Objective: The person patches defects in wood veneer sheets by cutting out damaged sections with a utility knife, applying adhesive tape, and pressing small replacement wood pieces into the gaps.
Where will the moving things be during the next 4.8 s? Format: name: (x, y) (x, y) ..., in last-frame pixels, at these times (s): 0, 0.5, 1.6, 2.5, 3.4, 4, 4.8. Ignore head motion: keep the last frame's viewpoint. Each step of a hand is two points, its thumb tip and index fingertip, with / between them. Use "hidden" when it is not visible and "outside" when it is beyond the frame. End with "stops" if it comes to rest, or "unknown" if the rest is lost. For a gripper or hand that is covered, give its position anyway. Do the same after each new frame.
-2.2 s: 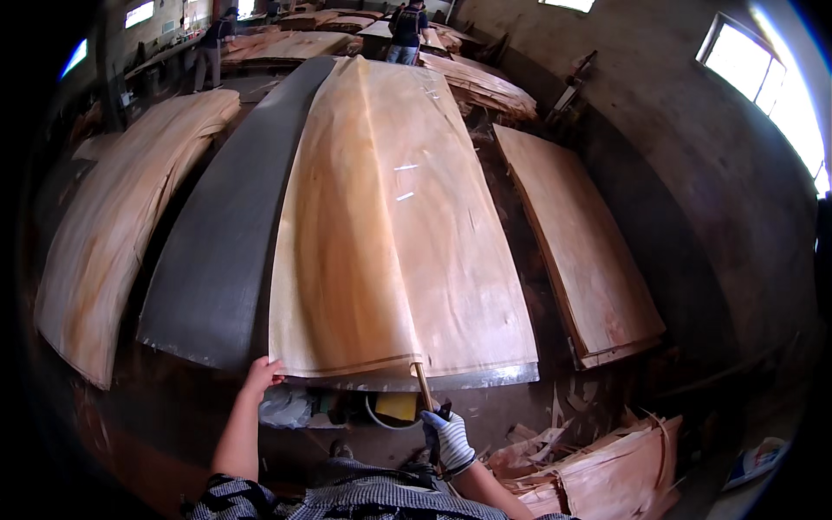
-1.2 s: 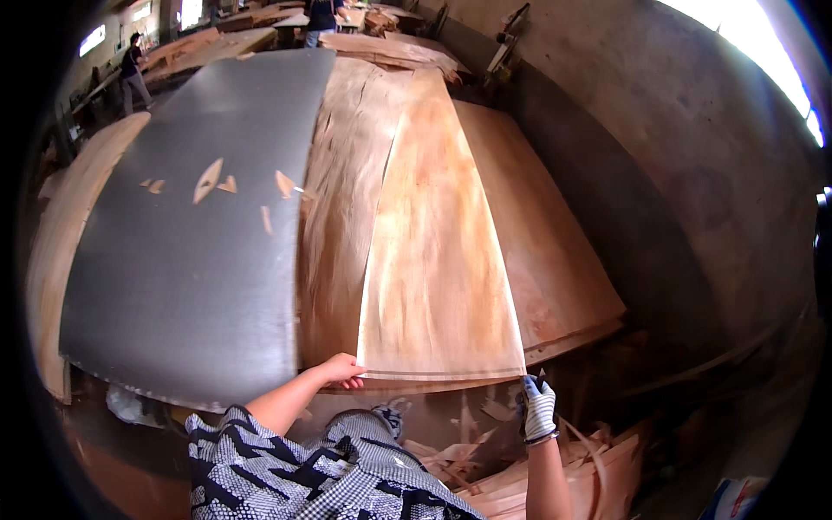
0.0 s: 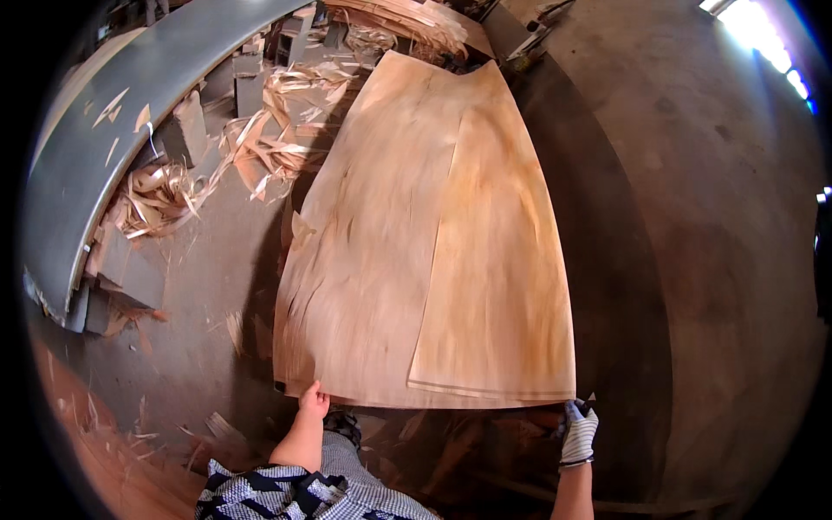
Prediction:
yellowish veneer sheet with tape patches: (497, 240) (487, 255) (464, 279) (468, 280) (464, 291) (474, 324) (477, 315)
pinkish veneer sheet with knot: (370, 234) (403, 244) (386, 267) (387, 276) (369, 310) (370, 334) (376, 310)
black utility knife: (581, 408) (563, 388) (499, 414) (506, 398) hidden hidden hidden
left hand: (315, 380)/(313, 380) (345, 369)/(325, 366) (277, 385)/(283, 380) (280, 371)/(277, 366) (293, 379)/(295, 381) (291, 382)/(292, 385) (312, 390)/(315, 400)
right hand: (569, 402)/(569, 403) (554, 384)/(555, 386) (491, 411)/(492, 415) (499, 392)/(500, 393) (500, 396)/(503, 392) (506, 398)/(509, 395) (489, 425)/(494, 418)

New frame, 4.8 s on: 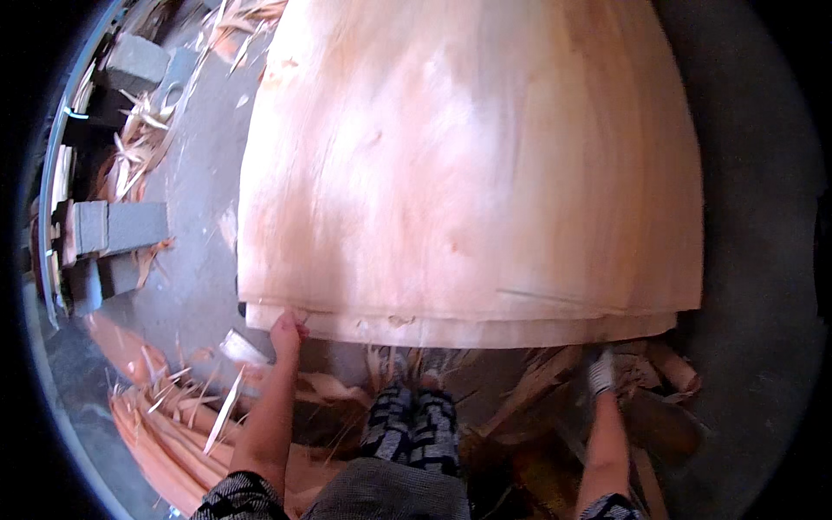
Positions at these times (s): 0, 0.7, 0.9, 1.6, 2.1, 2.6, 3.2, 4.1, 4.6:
yellowish veneer sheet with tape patches: (598, 156) (605, 124) (620, 136) (613, 51) stops
pinkish veneer sheet with knot: (403, 149) (460, 72) (471, 73) (434, 60) stops
long bamboo stick: hidden hidden hidden (702, 173) (713, 87) (706, 44) (509, 16) outside outside
left hand: (292, 309)/(302, 322) (415, 325)/(425, 298) (413, 328)/(419, 300) (419, 353)/(407, 344) (427, 437)/(424, 425) (276, 453)/(282, 451) (227, 404)/(232, 387) (172, 147)/(185, 128) (289, 77)/(301, 68)
right hand: (597, 356)/(607, 345) (590, 327)/(587, 334) (619, 331)/(617, 334) (672, 355)/(666, 360) (667, 397)/(660, 405) (660, 429)/(655, 446) (553, 387)/(550, 407) (231, 358)/(226, 383) (130, 342)/(125, 352)

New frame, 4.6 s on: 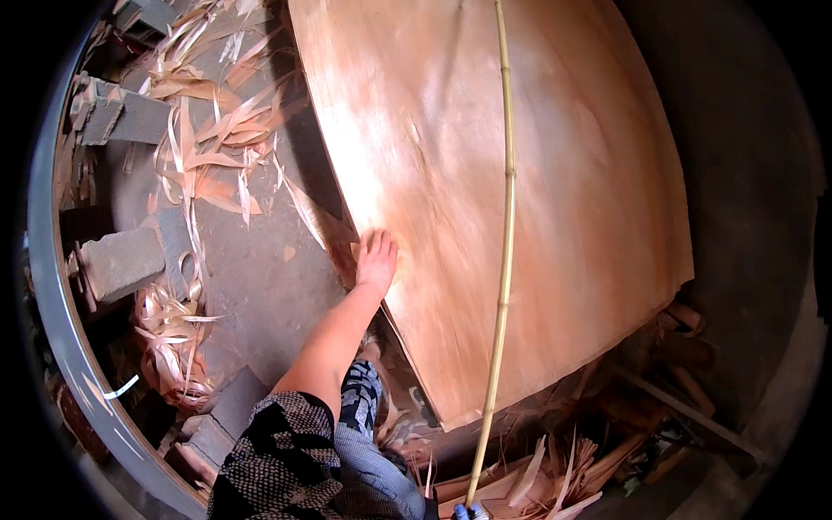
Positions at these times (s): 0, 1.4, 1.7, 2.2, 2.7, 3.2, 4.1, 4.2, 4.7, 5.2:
yellowish veneer sheet with tape patches: (605, 162) (605, 162) (605, 162) (605, 162) (605, 162) (631, 202) (570, 201) (554, 198) (578, 189) (611, 208)
long bamboo stick: (508, 221) (647, 360) (657, 359) (696, 285) (700, 249) stops
left hand: (389, 258)/(391, 242) (378, 460)/(373, 456) (427, 470)/(422, 458) (444, 471)/(434, 468) (620, 434)/(617, 424) (590, 405)/(584, 401) (634, 298)/(623, 302) (625, 306)/(615, 309) (650, 302)/(646, 301) (661, 300)/(652, 303)
right hand: (460, 506)/(457, 512) (570, 482)/(569, 483) (592, 473)/(593, 471) (649, 407)/(648, 404) (663, 331)/(664, 322) (683, 282)/(686, 275) (622, 340)/(619, 337) (612, 344)/(609, 341) (650, 319)/(654, 299) (680, 281)/(678, 280)

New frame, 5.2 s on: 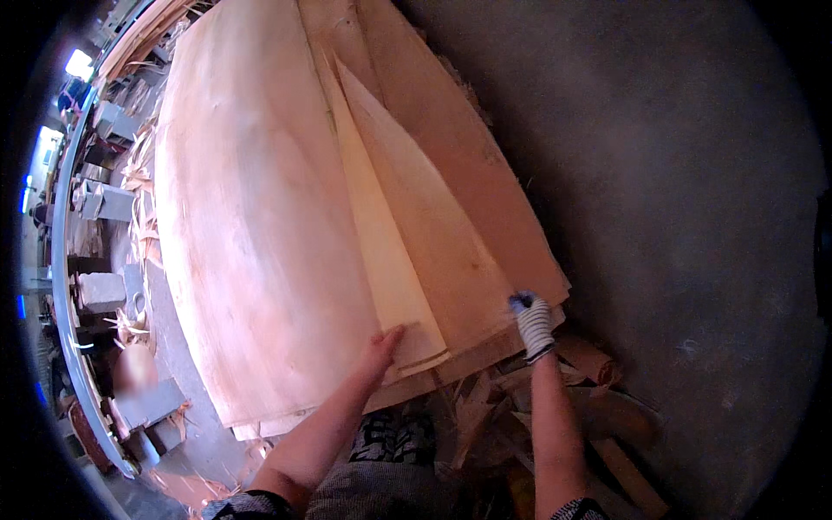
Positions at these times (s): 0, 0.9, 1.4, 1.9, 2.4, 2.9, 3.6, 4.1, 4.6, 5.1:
yellowish veneer sheet with tape patches: (416, 221) (371, 214) (319, 200) (302, 178) (223, 205) (137, 254) (93, 332) (83, 331) (78, 331) (87, 330)
long bamboo stick: (321, 84) (308, 38) (401, 419) (169, 278) (83, 351) hidden hidden hidden (62, 396) (74, 395)
left hand: (399, 330)/(403, 336) (317, 351)/(324, 358) (253, 371)/(263, 374) (256, 384)/(271, 387) (205, 429)/(215, 430) (180, 453)/(183, 453) (136, 481)/(139, 480) (121, 464)/(122, 462) (112, 456)/(113, 456) (119, 454)/(119, 450)
right hand: (510, 298)/(515, 298) (427, 403)/(425, 398) (419, 413)/(422, 402) (294, 448)/(301, 443) (179, 499)/(181, 496) (142, 518)/(140, 514) unknown

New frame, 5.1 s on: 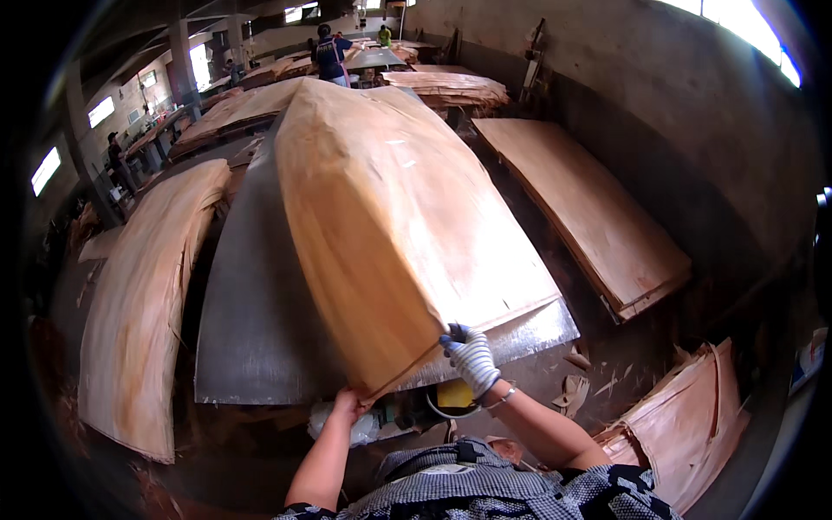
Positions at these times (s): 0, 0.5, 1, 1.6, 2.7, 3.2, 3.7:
yellowish veneer sheet with tape patches: (397, 221) (378, 235) (374, 239) (376, 249) (377, 266) (389, 271) (376, 281)
long bamboo stick: (383, 227) (359, 254) (348, 424) (309, 423) (312, 435) (300, 449) hidden
black utility knife: (455, 335) hidden hidden (509, 404) (577, 307) (581, 292) (545, 372)
left hand: (364, 386)/(365, 380) (302, 400)/(301, 397) (338, 376)/(336, 377) (300, 380)/(301, 382) (294, 391)/(296, 394) (281, 397)/(281, 398) (223, 399)/(219, 397)
right hand: (440, 338)/(442, 331) (387, 368)/(393, 358) (333, 405)/(331, 388) (502, 384)/(500, 379) (576, 286)/(575, 285) (587, 271)/(587, 266) (548, 346)/(548, 340)

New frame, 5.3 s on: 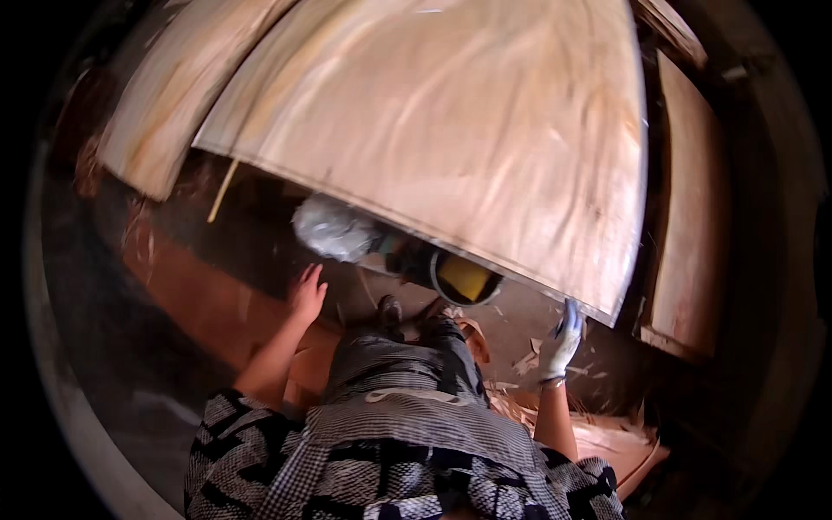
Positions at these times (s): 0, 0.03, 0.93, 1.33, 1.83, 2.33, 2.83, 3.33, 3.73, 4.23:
black utility knife: hidden hidden (415, 301) (445, 323) (498, 331) (554, 338) (606, 342) (670, 322) (662, 295) (644, 267)
strip of white adhesive tape: hidden hidden (385, 300) (397, 291) (466, 304) (540, 316) (606, 324) (562, 186) (569, 177) (562, 178)
left hand: (323, 286)/(318, 267) (320, 286)/(314, 268) (396, 348)/(404, 343) (394, 285)/(417, 285) (445, 319)/(451, 286) (478, 332)/(486, 307) (602, 329)/(596, 329) (574, 202)/(569, 177) (584, 208)/(588, 179) (570, 224)/(571, 210)
right hand: (562, 315)/(569, 293) (548, 323)/(551, 302) (395, 315)/(396, 321) (429, 318)/(428, 317) (468, 300)/(473, 299) (595, 388)/(596, 387) (616, 325)/(606, 311) (678, 296)/(675, 297) (661, 279)/(659, 275) (642, 261)/(638, 259)

